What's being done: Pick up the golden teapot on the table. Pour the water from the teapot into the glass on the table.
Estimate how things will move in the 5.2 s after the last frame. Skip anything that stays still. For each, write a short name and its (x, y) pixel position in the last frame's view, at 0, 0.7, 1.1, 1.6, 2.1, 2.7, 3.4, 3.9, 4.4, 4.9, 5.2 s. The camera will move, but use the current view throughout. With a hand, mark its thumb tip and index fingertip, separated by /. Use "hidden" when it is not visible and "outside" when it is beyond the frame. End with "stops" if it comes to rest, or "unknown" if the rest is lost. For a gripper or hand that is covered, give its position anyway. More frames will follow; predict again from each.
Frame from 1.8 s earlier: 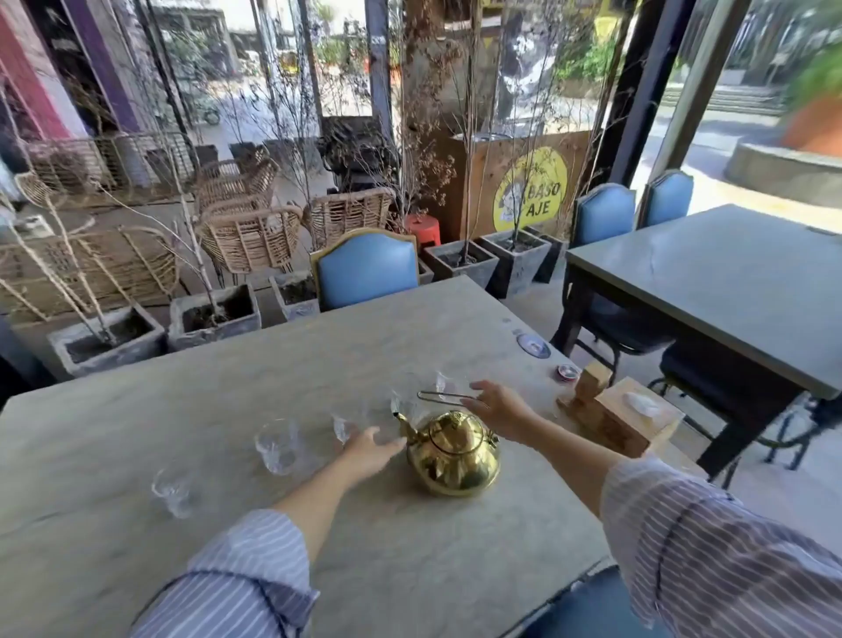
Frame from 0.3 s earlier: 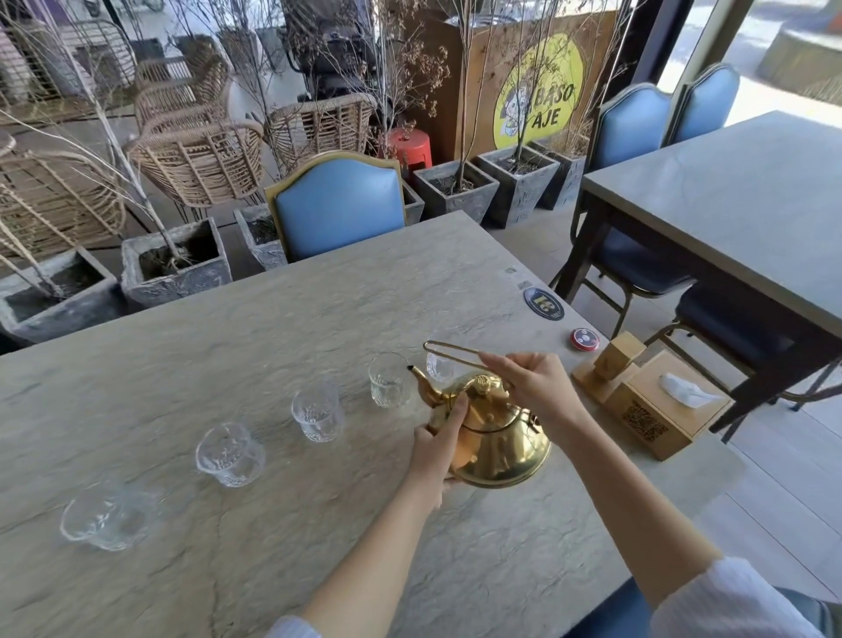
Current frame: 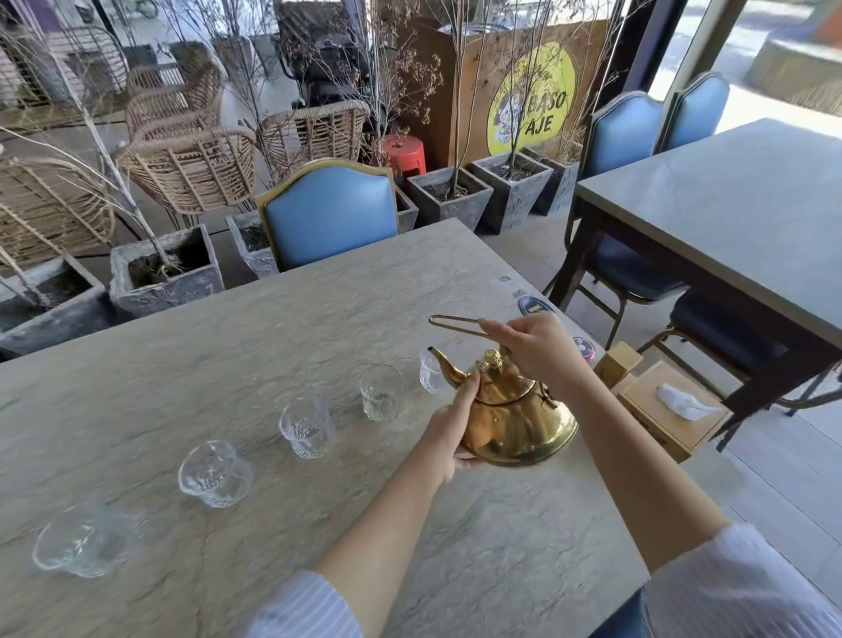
golden teapot: (510, 414) (524, 394) (534, 389) (543, 385) (537, 393) (518, 397) (472, 414) (454, 418) (456, 408) (469, 401) (476, 404)
left hand: (481, 370)/(487, 409) (492, 352)/(513, 396) (498, 347)/(523, 393) (503, 339)/(533, 386) (502, 348)/(529, 397) (491, 344)/(504, 395) (434, 371)/(460, 413) (416, 379)/(448, 419) (417, 372)/(452, 419) (427, 363)/(463, 414) (432, 365)/(468, 415)
right hand: (479, 318)/(500, 355) (471, 296)/(489, 323) (478, 286)/(496, 311) (482, 275)/(504, 303) (483, 284)/(502, 314) (487, 291)/(500, 330) (425, 305)/(430, 340) (394, 309)/(405, 336) (400, 300)/(408, 316) (410, 290)/(418, 311) (416, 288)/(424, 315)

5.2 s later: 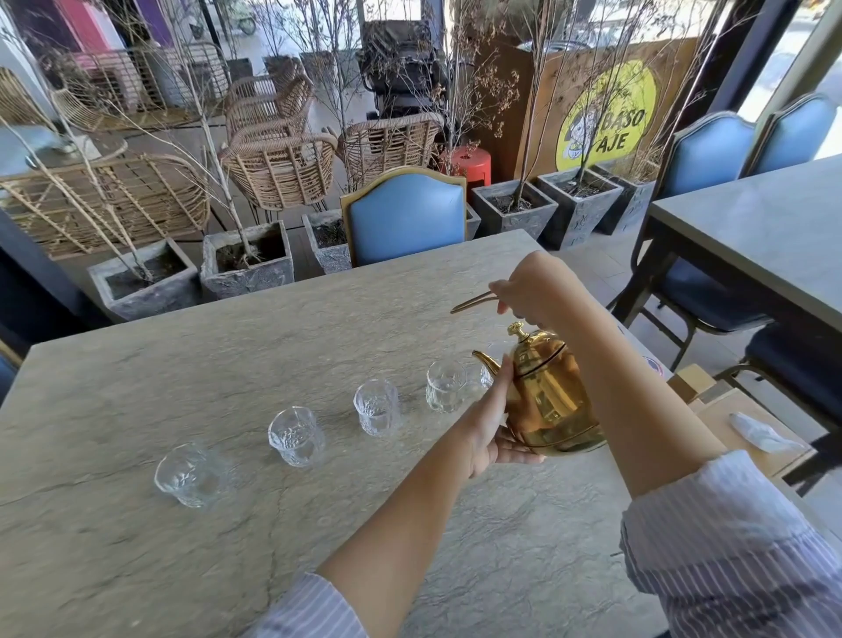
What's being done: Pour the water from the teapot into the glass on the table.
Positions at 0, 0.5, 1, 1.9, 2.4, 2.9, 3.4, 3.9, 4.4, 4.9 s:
golden teapot: (550, 397) (534, 417) (488, 434) (463, 422) (465, 415) (479, 411) (476, 425) (457, 440) (419, 457) (371, 481)
left hand: (508, 358)/(537, 410) (503, 377)/(512, 418) (452, 398)/(464, 433) (423, 395)/(453, 429) (423, 388)/(452, 418) (434, 384)/(464, 415) (435, 399)/(461, 438) (423, 405)/(432, 435) (383, 421)/(388, 442) (336, 449)/(348, 472)
right hand: (499, 286)/(505, 312) (500, 306)/(508, 343) (441, 327)/(446, 355) (397, 325)/(405, 343) (394, 314)/(403, 332) (404, 306)/(413, 326) (413, 318)/(420, 343) (416, 334)/(428, 365) (374, 352)/(391, 385) (316, 375)/(323, 402)

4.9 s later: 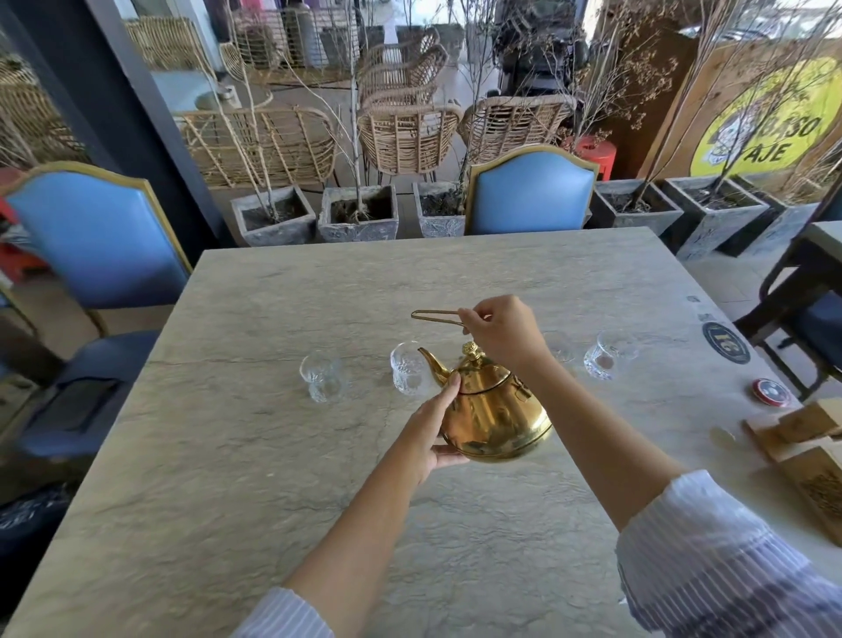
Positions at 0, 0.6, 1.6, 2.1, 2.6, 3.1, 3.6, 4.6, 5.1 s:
golden teapot: (492, 410) (485, 406) (502, 381) (508, 372) (508, 375) (493, 394) (459, 402) (389, 387) (393, 376)
left hand: (466, 375)/(465, 401) (456, 371)/(462, 402) (466, 350)/(485, 386) (470, 341)/(486, 377) (471, 344)/(487, 373) (465, 363)/(469, 387) (430, 370)/(431, 391) (352, 365)/(379, 391) (353, 356)/(384, 384)
right hand: (465, 308)/(464, 333) (445, 304)/(452, 322) (448, 275)/(451, 294) (456, 265)/(455, 284) (458, 266)/(457, 284) (464, 288)/(468, 314) (430, 298)/(426, 322) (323, 300)/(329, 314) (322, 286)/(329, 297)

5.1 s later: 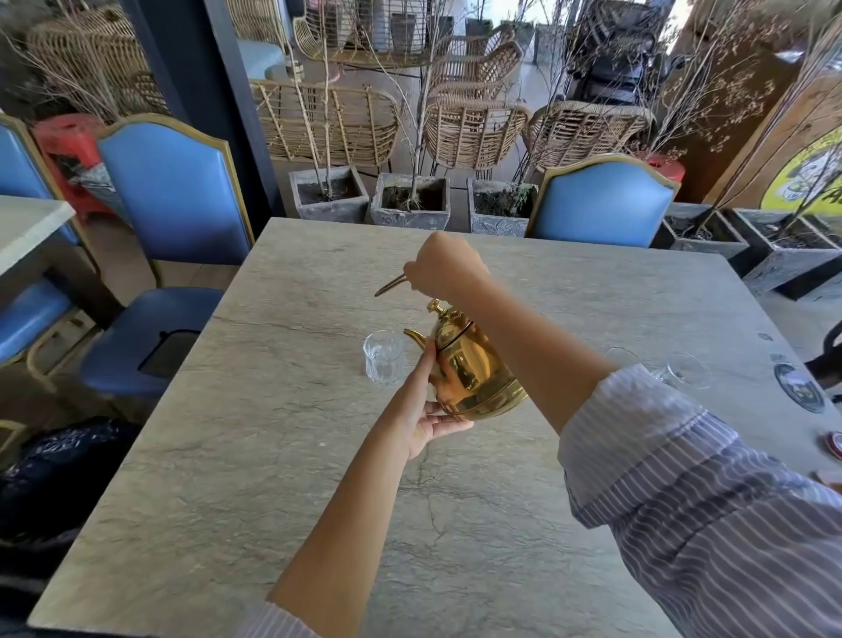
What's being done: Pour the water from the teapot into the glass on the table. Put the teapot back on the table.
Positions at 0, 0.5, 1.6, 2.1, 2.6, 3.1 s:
golden teapot: (471, 367) (484, 359) (480, 379) (546, 443) (653, 497) (683, 491)
left hand: (437, 341)/(453, 374) (445, 333)/(465, 364) (455, 354)/(433, 365) (528, 419)/(491, 431) (659, 475)/(601, 479) (677, 472)/(621, 471)
right hand: (415, 267)/(420, 280) (425, 255)/(427, 270) (470, 273)/(468, 305) (564, 354)/(583, 392) (702, 424)/(720, 469) (727, 429)/(750, 473)

